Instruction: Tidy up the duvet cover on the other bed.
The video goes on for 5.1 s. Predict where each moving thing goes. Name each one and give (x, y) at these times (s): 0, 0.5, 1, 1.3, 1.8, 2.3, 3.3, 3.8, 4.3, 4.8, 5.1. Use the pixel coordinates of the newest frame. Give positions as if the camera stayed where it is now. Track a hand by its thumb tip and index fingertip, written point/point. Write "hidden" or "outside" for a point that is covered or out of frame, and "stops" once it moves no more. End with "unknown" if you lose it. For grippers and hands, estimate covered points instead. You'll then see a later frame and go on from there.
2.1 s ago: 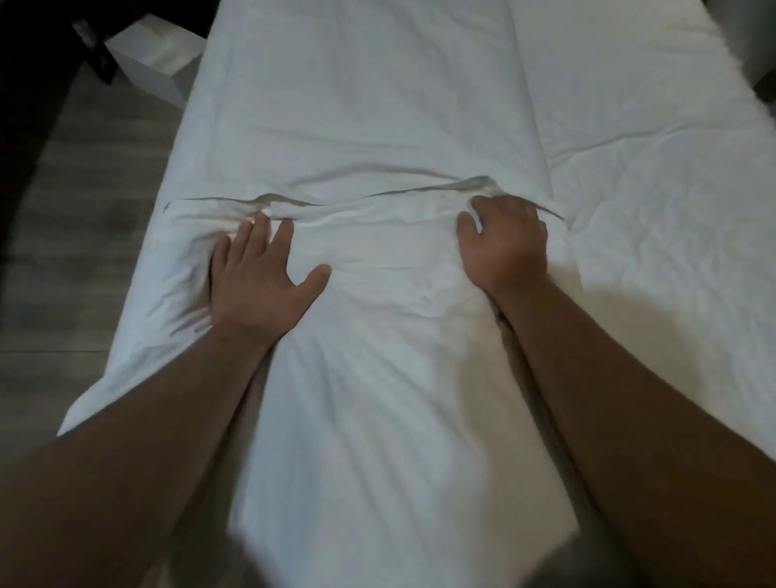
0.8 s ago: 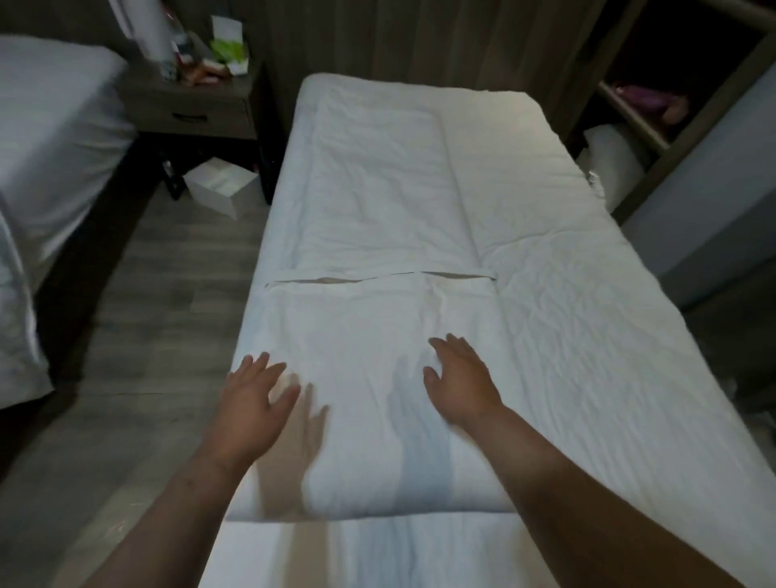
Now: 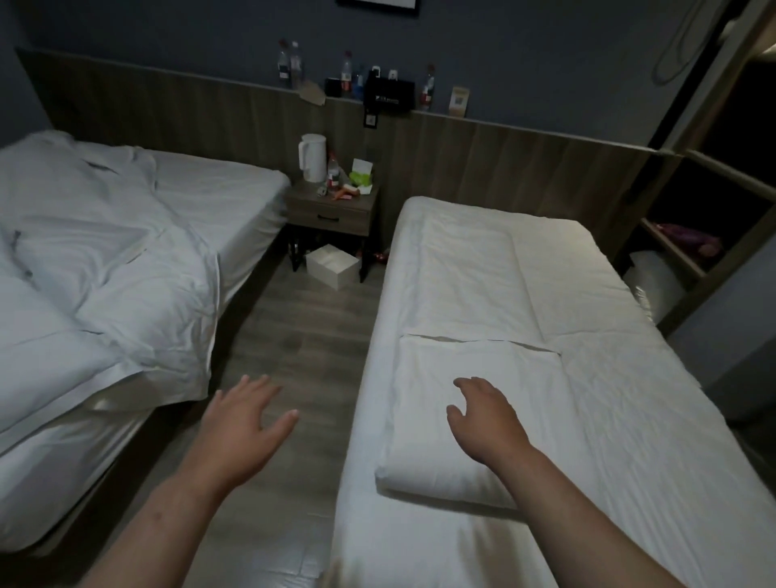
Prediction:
white folded duvet: (473, 352) (473, 352) (473, 352) (473, 352) (473, 352) (473, 352) (466, 304) (462, 271) (458, 277) (465, 292) (462, 294)
left hand: (296, 415)/(280, 384) (200, 327)/(215, 304) (293, 241)/(308, 229) (339, 235)/(354, 231) (408, 248)/(427, 249) (455, 312)/(476, 316) (493, 315)/(500, 316) (486, 262)/(491, 263) (485, 259)/(475, 278) (518, 275)/(524, 280) (510, 275)/(506, 286)
right hand: (453, 403)/(458, 377) (364, 353)/(384, 334) (391, 316)/(411, 307) (415, 302)/(435, 296) (429, 314)/(449, 322) (455, 369)/(479, 381) (473, 342)/(506, 360) (465, 281)/(495, 292) (474, 285)/(473, 293) (473, 277)/(477, 293) (461, 287)/(475, 302)

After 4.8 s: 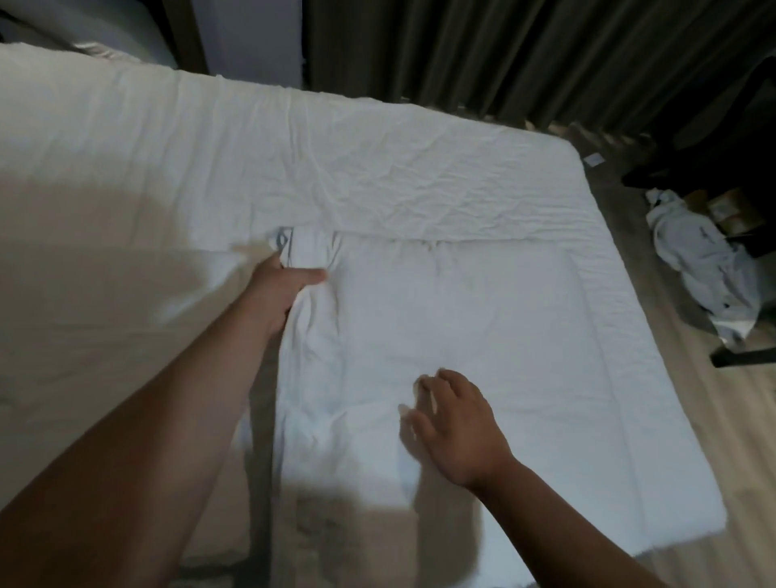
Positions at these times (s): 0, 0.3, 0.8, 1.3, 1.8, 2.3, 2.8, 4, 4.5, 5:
white folded duvet: (315, 406) (311, 411) (304, 415) (282, 431) (266, 422) (291, 416) (270, 417) (290, 412) (325, 403) (310, 394)
left hand: (327, 278)/(320, 266) (317, 296)/(315, 308) (339, 394)/(322, 377) (357, 532)/(361, 520) (392, 438)/(399, 460) (385, 468)/(399, 494) (338, 547)/(333, 520) (324, 446)/(314, 442) (343, 376)/(322, 374) (313, 336)/(309, 318)
right hand: (408, 407)/(419, 389) (403, 431)/(411, 389) (325, 278)/(340, 257) (321, 262)/(333, 252) (397, 345)/(411, 323) (418, 579)/(462, 503) (449, 525)/(454, 582) (318, 579)/outside (305, 542)/(393, 542) (284, 533)/(366, 503)

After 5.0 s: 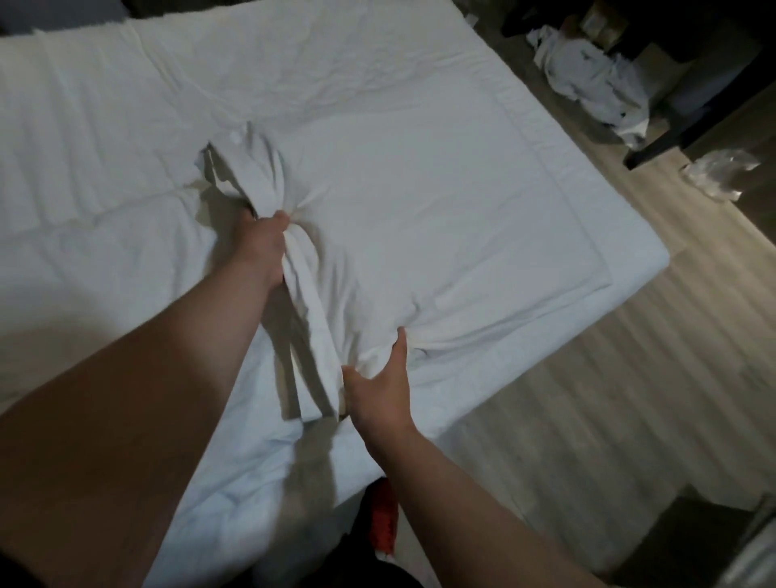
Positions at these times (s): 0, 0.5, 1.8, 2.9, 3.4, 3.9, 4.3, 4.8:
white folded duvet: (309, 267) (150, 317) outside (226, 315) stops
left hand: (286, 216)/(275, 209) outside/(4, 268) outside (103, 426)/(71, 362) (262, 405)/(216, 354) (365, 253)/(341, 205) (358, 250)/(334, 204) (387, 191)/(377, 146)
right hand: (343, 368)/(398, 323) (51, 505)/(132, 407) outside (224, 341)/(241, 299) (399, 305)/(416, 270) (425, 274)/(448, 243) (411, 268)/(434, 243) (412, 270)/(434, 246)

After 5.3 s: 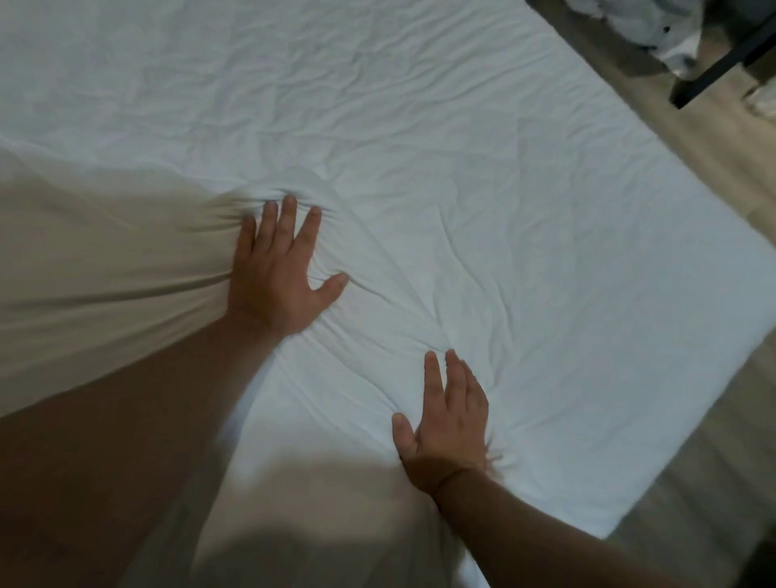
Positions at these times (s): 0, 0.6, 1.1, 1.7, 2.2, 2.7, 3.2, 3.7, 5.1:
left hand: (337, 268)/(309, 209) (330, 293)/(296, 233) outside outside outside outside outside outside outside
right hand: (397, 414)/(431, 357) (404, 412)/(434, 352) (420, 460)/(448, 377) outside outside outside outside outside outside

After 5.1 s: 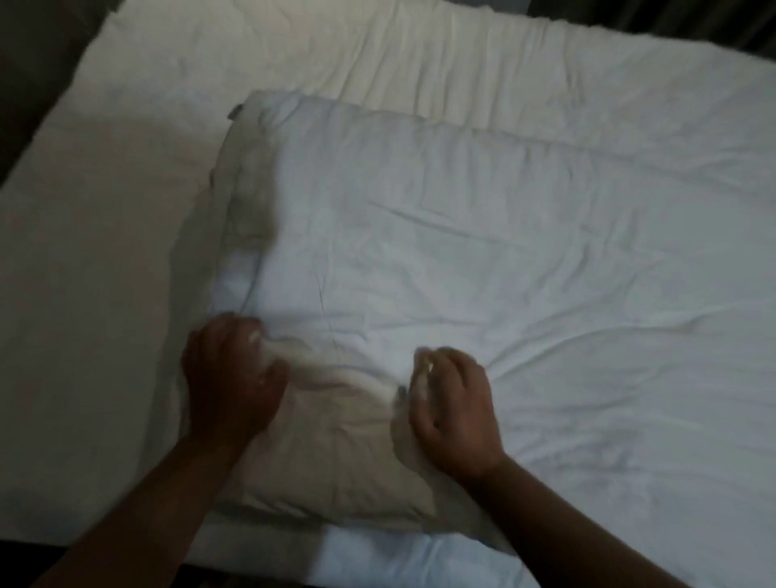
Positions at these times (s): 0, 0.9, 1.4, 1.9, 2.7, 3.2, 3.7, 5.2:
left hand: (280, 354)/(256, 318) (355, 204)/(329, 167) (353, 200)/(329, 167) (344, 195)/(317, 161) (650, 252)/(621, 206) (625, 242)/(601, 204) (642, 247)/(628, 203) (687, 478)/(641, 416)
right hand: (414, 388)/(425, 347) (411, 205)/(436, 171) (409, 206)/(433, 174) (452, 219)/(462, 184) (715, 255)/(753, 233) (687, 247)/(720, 228) (733, 280)/(768, 253) (759, 460)/outside

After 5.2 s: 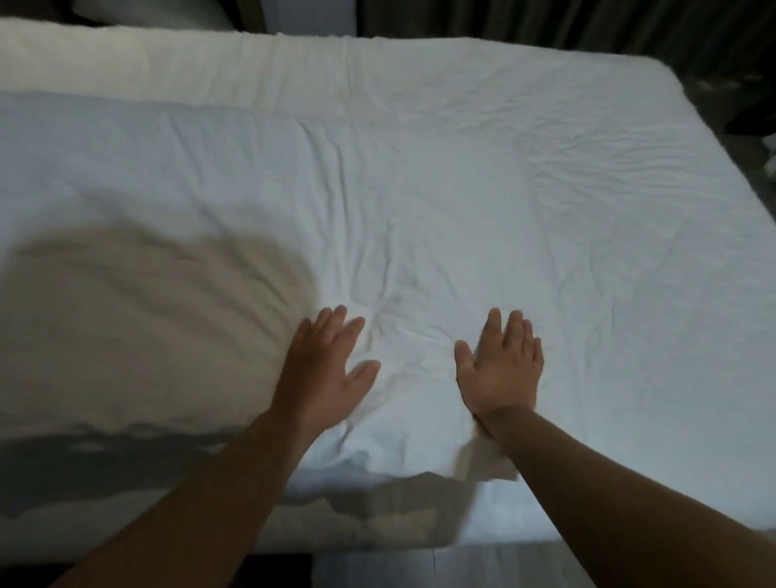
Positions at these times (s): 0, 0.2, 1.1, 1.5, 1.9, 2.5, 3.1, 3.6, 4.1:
white folded duvet: (261, 285) (261, 285) (261, 285) (261, 285) (261, 285) (355, 335) (349, 326) (325, 320) (172, 179)
left hand: (375, 362)/(357, 323) (237, 342)/(209, 304) outside outside (177, 228)/(176, 159) (313, 188)/(313, 152) (306, 183)/(314, 195) (298, 177)/(305, 172) outside
right hand: (464, 343)/(497, 314) (389, 352)/(404, 323) (100, 351)/(191, 310) (144, 368)/(186, 363) (273, 392)/(360, 427) (330, 366)/(374, 455) (323, 362)/(365, 440) (317, 349)/(373, 383) (185, 129)/(271, 106)

